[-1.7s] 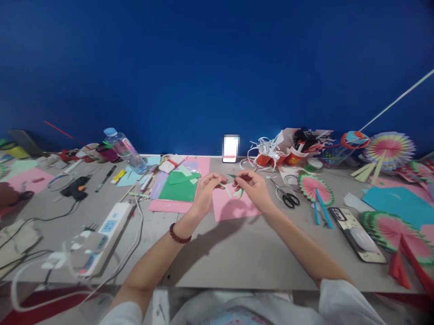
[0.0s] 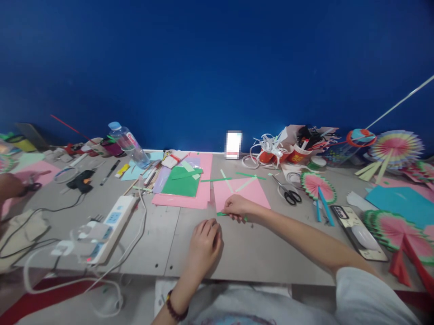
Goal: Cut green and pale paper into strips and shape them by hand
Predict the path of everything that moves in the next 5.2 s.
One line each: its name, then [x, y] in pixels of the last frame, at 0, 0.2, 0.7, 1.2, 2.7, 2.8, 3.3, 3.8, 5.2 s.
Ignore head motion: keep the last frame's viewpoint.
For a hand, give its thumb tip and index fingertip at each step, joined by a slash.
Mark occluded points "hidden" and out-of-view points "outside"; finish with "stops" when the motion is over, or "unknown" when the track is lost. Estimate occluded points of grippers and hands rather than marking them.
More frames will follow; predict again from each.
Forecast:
left hand: [216, 234]/[221, 226] [217, 234]/[221, 226] [219, 233]/[223, 227] [220, 234]/[224, 227] [222, 233]/[224, 219] [222, 232]/[224, 219] [221, 232]/[223, 218] [221, 230]/[223, 215] [222, 229]/[224, 214]
right hand: [222, 214]/[229, 216] [221, 215]/[228, 216] [221, 215]/[228, 216] [222, 214]/[227, 215] [222, 214]/[228, 215] [222, 214]/[228, 216] [230, 217]/[226, 213] [236, 210]/[238, 210] [239, 210]/[237, 208]

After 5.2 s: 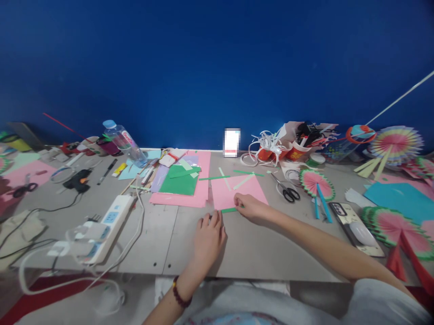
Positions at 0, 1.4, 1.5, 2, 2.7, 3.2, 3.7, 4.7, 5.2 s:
left hand: [220, 227]/[222, 212] [220, 227]/[222, 212] [220, 227]/[222, 212] [220, 227]/[222, 212] [220, 227]/[222, 213] [222, 225]/[220, 212] [242, 227]/[237, 210] stops
right hand: [237, 208]/[235, 206] [238, 208]/[236, 206] [238, 208]/[236, 206] [238, 208]/[235, 206] [238, 208]/[235, 206] [238, 207]/[237, 206] [240, 207]/[238, 207] [250, 208]/[243, 201] [250, 208]/[243, 201]

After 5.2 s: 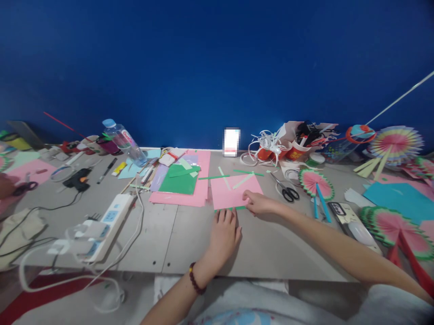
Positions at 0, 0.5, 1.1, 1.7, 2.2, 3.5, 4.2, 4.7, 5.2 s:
left hand: [238, 227]/[236, 209] [241, 226]/[238, 208] [248, 227]/[244, 210] [248, 227]/[244, 209] [247, 227]/[244, 209] [245, 228]/[241, 212] [223, 228]/[223, 215] [221, 231]/[222, 215] [220, 233]/[221, 215]
right hand: [249, 207]/[242, 200] [249, 207]/[242, 201] [248, 207]/[246, 206] [250, 207]/[254, 209] [252, 207]/[253, 210] [254, 222]/[245, 207] [257, 221]/[250, 208] [236, 193]/[230, 189] [211, 178]/[211, 180]

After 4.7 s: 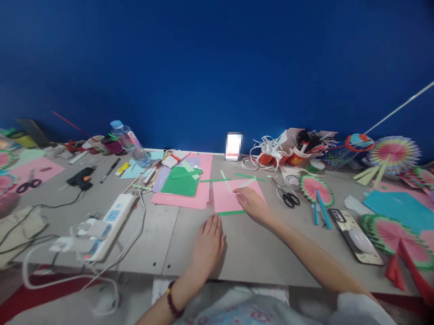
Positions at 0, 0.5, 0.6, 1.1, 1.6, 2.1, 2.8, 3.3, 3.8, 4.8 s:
green paper strip: [216, 181] [214, 182] [214, 182] [226, 181] [257, 208] [257, 215] stops
left hand: [221, 234]/[223, 218] [221, 236]/[222, 218] [221, 236]/[222, 218] [221, 236]/[222, 218] [220, 236]/[218, 218] [231, 236]/[233, 221] [240, 216]/[244, 214] [241, 216]/[243, 216] [244, 222]/[248, 217] [244, 221]/[248, 216]
right hand: [237, 196]/[232, 193] [213, 181]/[212, 182] [213, 181]/[212, 183] [228, 180]/[226, 182] [257, 208]/[256, 209] [261, 216]/[258, 215] [263, 214]/[258, 215] [262, 215]/[258, 216] [261, 215]/[259, 216] [265, 214]/[266, 214]

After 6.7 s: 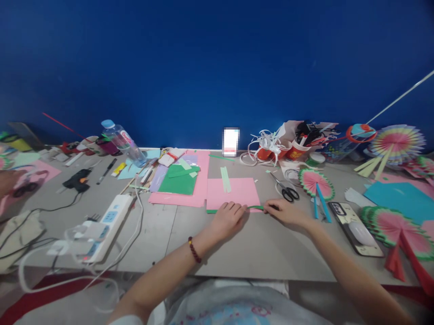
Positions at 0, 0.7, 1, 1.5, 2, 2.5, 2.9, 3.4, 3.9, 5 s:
left hand: [241, 218]/[247, 208] [241, 218]/[245, 212] [241, 219]/[245, 213] [241, 220]/[244, 212] [241, 221]/[244, 213] [241, 220]/[244, 212] [240, 220]/[243, 212] [240, 220]/[244, 212] [260, 225]/[260, 219] [262, 225]/[261, 217]

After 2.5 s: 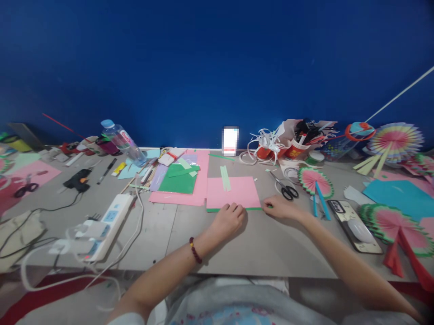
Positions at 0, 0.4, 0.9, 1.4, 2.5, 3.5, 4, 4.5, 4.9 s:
green paper strip: [255, 209] [255, 209] [255, 209] [262, 208] [264, 208] [266, 210] hidden hidden hidden
left hand: [241, 219]/[244, 211] [240, 218]/[243, 210] [240, 219]/[244, 211] [260, 223]/[259, 217] [262, 223]/[260, 215] [261, 222]/[261, 215] [260, 223]/[260, 215] [259, 220]/[259, 217] [261, 223]/[260, 222]
right hand: [265, 209]/[271, 213] [265, 209]/[270, 214] [265, 209]/[270, 214] [264, 210]/[269, 214] [265, 209]/[265, 210] [266, 209]/[265, 211] [259, 187]/[258, 188] [242, 185]/[242, 182] [241, 175]/[245, 176]

